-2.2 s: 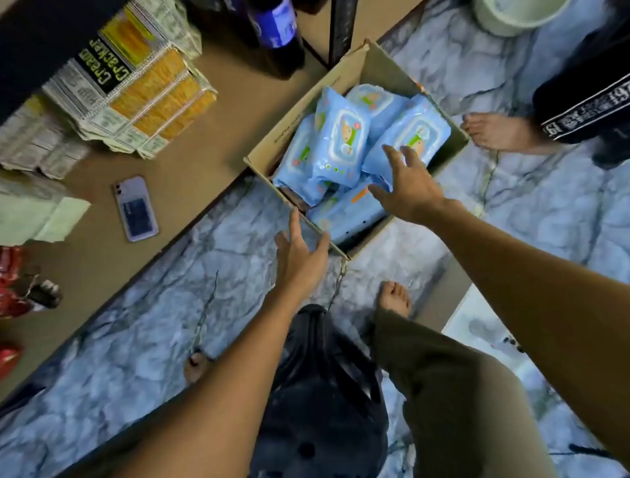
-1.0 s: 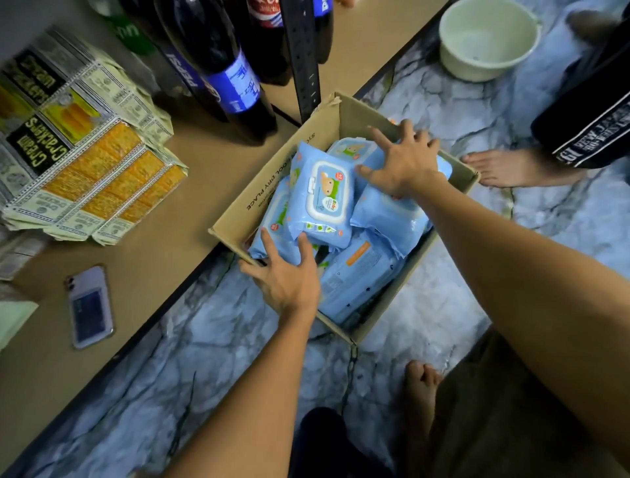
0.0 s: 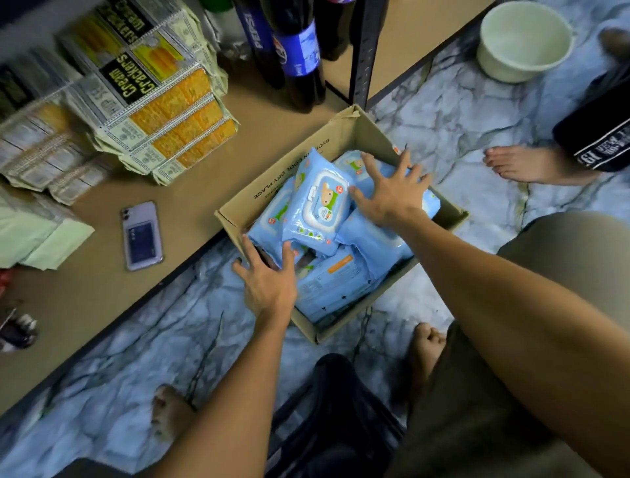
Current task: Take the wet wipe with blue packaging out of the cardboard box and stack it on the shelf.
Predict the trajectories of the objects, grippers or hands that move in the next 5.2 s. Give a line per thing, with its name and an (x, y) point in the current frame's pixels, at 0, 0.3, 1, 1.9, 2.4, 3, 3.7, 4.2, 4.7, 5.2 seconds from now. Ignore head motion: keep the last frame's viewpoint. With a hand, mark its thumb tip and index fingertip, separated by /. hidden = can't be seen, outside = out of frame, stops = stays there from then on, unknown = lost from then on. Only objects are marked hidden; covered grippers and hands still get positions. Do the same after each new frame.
open cardboard box: (338, 225) (299, 260) (231, 320) (240, 314) (238, 319) stops
blue wet wipe pack: (319, 202) (319, 202) (319, 202) (319, 202) (319, 202) (206, 293) (188, 307) (188, 307) (188, 307) (169, 324)
blue wet wipe pack: (384, 229) (384, 229) (384, 229) (384, 229) (384, 229) (286, 311) (272, 300) (273, 302) (272, 300) (256, 293)
left hand: (287, 242)/(244, 237) (240, 284)/(197, 277) (149, 363)/(106, 357) (152, 367)/(109, 358) (183, 346)/(144, 322) (196, 329)/(163, 302) (186, 337)/(145, 306) (216, 341)/(146, 297) (214, 335)/(146, 291) (184, 345)/(116, 309)
right hand: (352, 187)/(368, 156) (306, 221)/(323, 188) (222, 294)/(241, 256) (224, 297)/(238, 257) (234, 333)/(222, 286) (278, 368)/(235, 309) (251, 365)/(236, 292) (263, 359)/(230, 294) (258, 357)/(232, 290) (237, 359)/(223, 281)

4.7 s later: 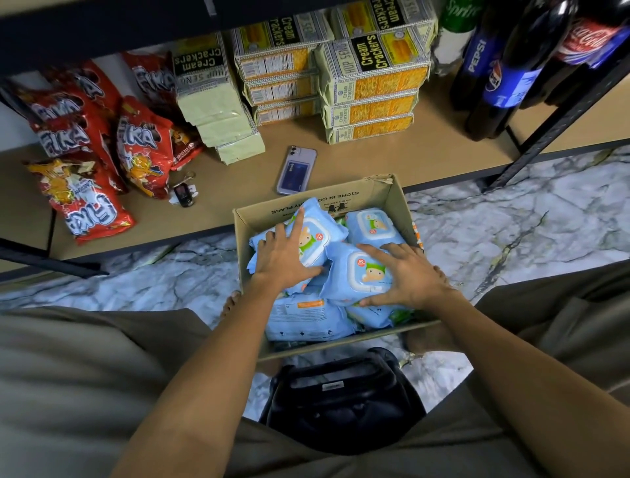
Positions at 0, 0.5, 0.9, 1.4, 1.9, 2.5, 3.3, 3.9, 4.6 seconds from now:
blue wet wipe pack: (301, 241) (288, 245) (268, 226) (184, 160) outside outside outside outside outside
blue wet wipe pack: (366, 274) (361, 263) (361, 234) (367, 137) outside outside outside outside outside
left hand: (323, 269)/(298, 209) (309, 260)/(279, 208) (294, 239)/(247, 178) (218, 167)/(127, 41) outside outside outside outside outside
right hand: (362, 301)/(362, 242) (357, 288)/(363, 230) (360, 263)/(365, 190) (356, 193)/(361, 57) outside outside outside outside outside

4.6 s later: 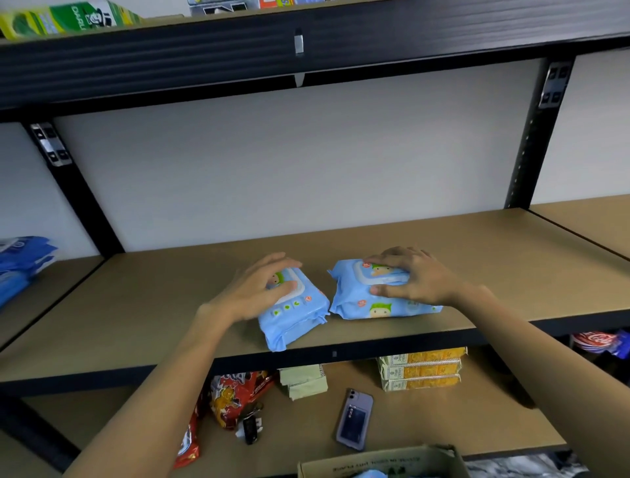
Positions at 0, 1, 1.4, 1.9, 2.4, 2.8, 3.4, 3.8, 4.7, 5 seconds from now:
blue wet wipe pack: (289, 306) (286, 297) (285, 297) (286, 297) (291, 296) (291, 293) (293, 294) (295, 294) (288, 308) (285, 309)
blue wet wipe pack: (381, 290) (383, 289) (380, 290) (379, 290) (382, 285) (383, 282) (383, 283) (385, 268) (275, 265) (278, 266)
left hand: (297, 282)/(302, 265) (314, 300)/(298, 266) (315, 300)/(301, 273) (305, 322)/(301, 263) (306, 325)/(303, 262) (311, 317)/(305, 258) (296, 317)/(278, 268) (297, 315)/(280, 270) (262, 281)/(234, 256) (276, 295)/(244, 256)
right hand: (374, 286)/(365, 261) (370, 291)/(363, 261) (366, 311)/(355, 260) (378, 321)/(360, 258) (376, 307)/(364, 256) (375, 305)/(367, 257) (383, 298)/(382, 254) (383, 280)/(391, 244) (271, 277)/(279, 235) (288, 297)/(283, 238)

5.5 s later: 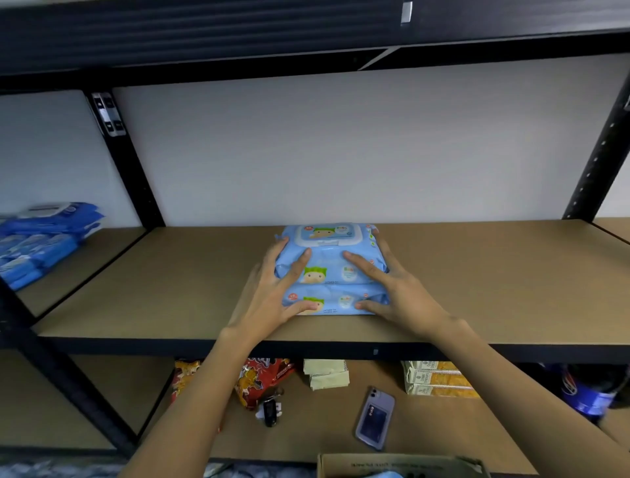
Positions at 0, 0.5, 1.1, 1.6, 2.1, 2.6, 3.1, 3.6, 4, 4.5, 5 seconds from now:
blue wet wipe pack: (332, 299) (304, 281) (275, 261) stops
blue wet wipe pack: (330, 254) (303, 241) (275, 226) stops
left hand: (317, 299)/(305, 247) (282, 278)/(281, 238) (253, 260)/(250, 226) (256, 264)/(248, 227) (273, 281)/(269, 252) (326, 356)/(322, 321) (375, 443)/(368, 403) outside/(380, 462) outside outside outside
right hand: (359, 305)/(346, 256) (327, 283)/(317, 239) (296, 263)/(285, 224) (292, 263)/(287, 226) (317, 282)/(325, 239) (377, 360)/(391, 310) (422, 447)/(434, 397) outside/(451, 462) outside outside outside

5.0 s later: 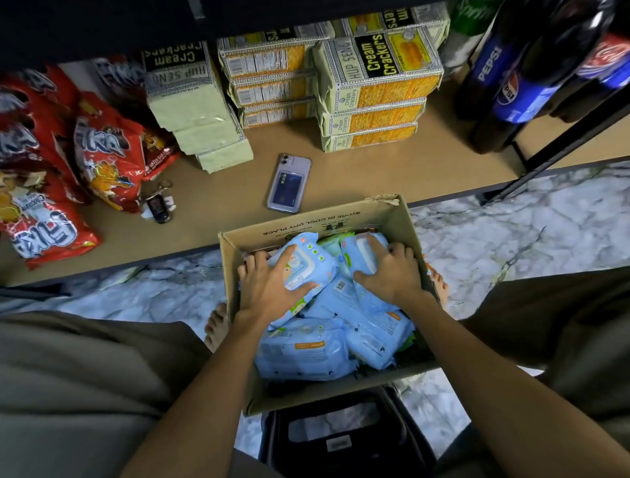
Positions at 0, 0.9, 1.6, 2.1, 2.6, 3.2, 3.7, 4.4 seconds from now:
blue wet wipe pack: (295, 276) (294, 276) (294, 277) (283, 254) (235, 155) outside outside outside
blue wet wipe pack: (369, 264) (369, 265) (374, 278) (402, 272) (515, 181) hidden outside outside
left hand: (315, 281)/(289, 247) (316, 281)/(294, 240) (315, 284)/(289, 241) (316, 278)/(275, 213) (277, 211)/outside unknown
right hand: (354, 270)/(372, 233) (347, 271)/(369, 239) (352, 280)/(372, 240) (371, 263)/(398, 203) (422, 150)/outside outside outside outside

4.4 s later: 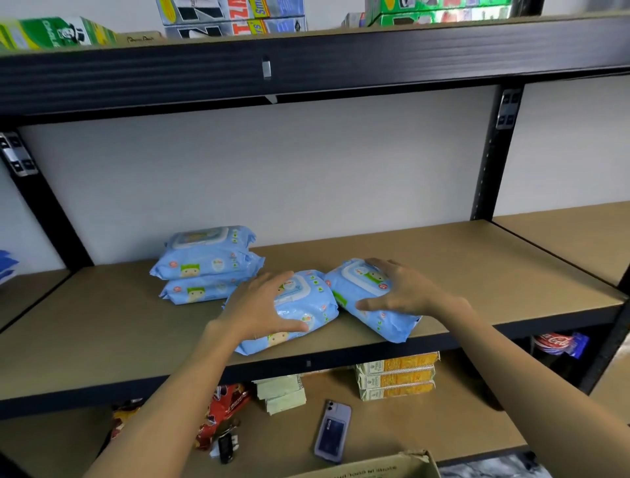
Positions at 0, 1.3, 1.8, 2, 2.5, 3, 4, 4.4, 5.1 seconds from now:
left hand: (309, 327)/(292, 270) (309, 328)/(293, 272) (304, 331)/(290, 273) (304, 331)/(289, 273) (300, 331)/(288, 273) (301, 334)/(288, 273) (300, 332)/(294, 272) (283, 331)/(268, 278) (276, 331)/(261, 287)
right hand: (358, 304)/(365, 258) (345, 287)/(374, 257) (359, 290)/(356, 265) (359, 284)/(365, 262) (356, 293)/(366, 267) (363, 322)/(370, 271) (385, 329)/(376, 271) (373, 323)/(365, 270) (371, 311)/(371, 270)

